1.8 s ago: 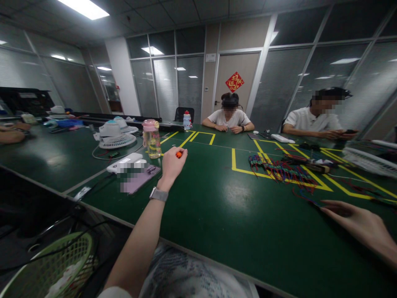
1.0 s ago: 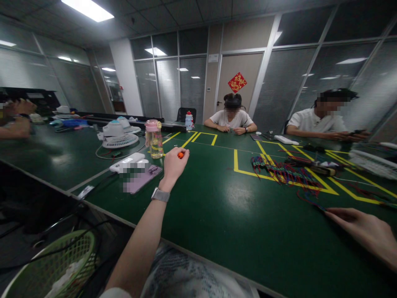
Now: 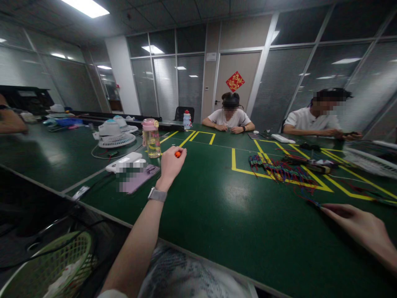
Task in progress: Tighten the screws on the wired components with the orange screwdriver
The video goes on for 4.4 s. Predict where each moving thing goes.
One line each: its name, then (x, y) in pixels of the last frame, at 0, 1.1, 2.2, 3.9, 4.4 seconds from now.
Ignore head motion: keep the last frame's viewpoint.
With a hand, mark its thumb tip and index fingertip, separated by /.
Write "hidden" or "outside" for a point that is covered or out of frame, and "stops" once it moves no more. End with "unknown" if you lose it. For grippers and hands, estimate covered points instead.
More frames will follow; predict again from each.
small circuit module with red and blue wires: (316, 204) (313, 204) (314, 205) hidden (316, 180)

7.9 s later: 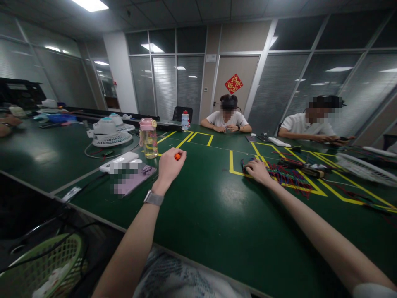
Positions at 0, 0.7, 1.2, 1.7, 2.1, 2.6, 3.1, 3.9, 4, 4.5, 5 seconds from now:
orange and black screwdriver: (177, 156) (181, 157) (190, 166) (202, 174) (204, 176) (206, 178) hidden hidden hidden (207, 177) hidden
small circuit module with red and blue wires: (238, 169) (220, 176) (202, 203) stops
left hand: (185, 153)/(184, 157) (189, 153)/(188, 157) (191, 147)/(193, 157) (201, 157)/(204, 168) (204, 159)/(206, 170) (212, 162)/(217, 163) (214, 172)/(221, 166) (219, 177)/(226, 168) (218, 174)/(225, 166) (212, 166)/(219, 165) (211, 171)/(212, 166)

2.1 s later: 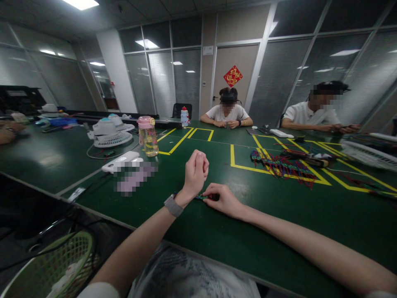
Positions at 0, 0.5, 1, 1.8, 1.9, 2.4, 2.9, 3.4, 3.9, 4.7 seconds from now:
left hand: (203, 153)/(206, 164) (212, 156)/(217, 157) (215, 166)/(222, 160) (220, 171)/(226, 161) (218, 168)/(226, 160) (212, 160)/(219, 159) (212, 165)/(212, 160) (211, 165)/(214, 157) (213, 166)/(216, 157) (212, 165)/(220, 158)

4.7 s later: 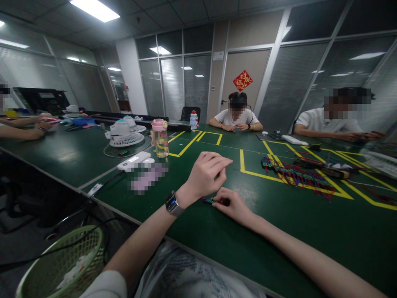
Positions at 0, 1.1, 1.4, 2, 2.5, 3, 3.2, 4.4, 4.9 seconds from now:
small circuit module with red and blue wires: (213, 199) (217, 192) stops
left hand: (225, 169)/(233, 163) (230, 157)/(231, 156) (222, 157)/(226, 154) (221, 157)/(227, 154) (219, 156)/(226, 150) (220, 157)/(227, 149) (223, 161)/(225, 154) stops
right hand: (213, 204)/(213, 204) (218, 195)/(217, 193) (218, 196)/(217, 194) stops

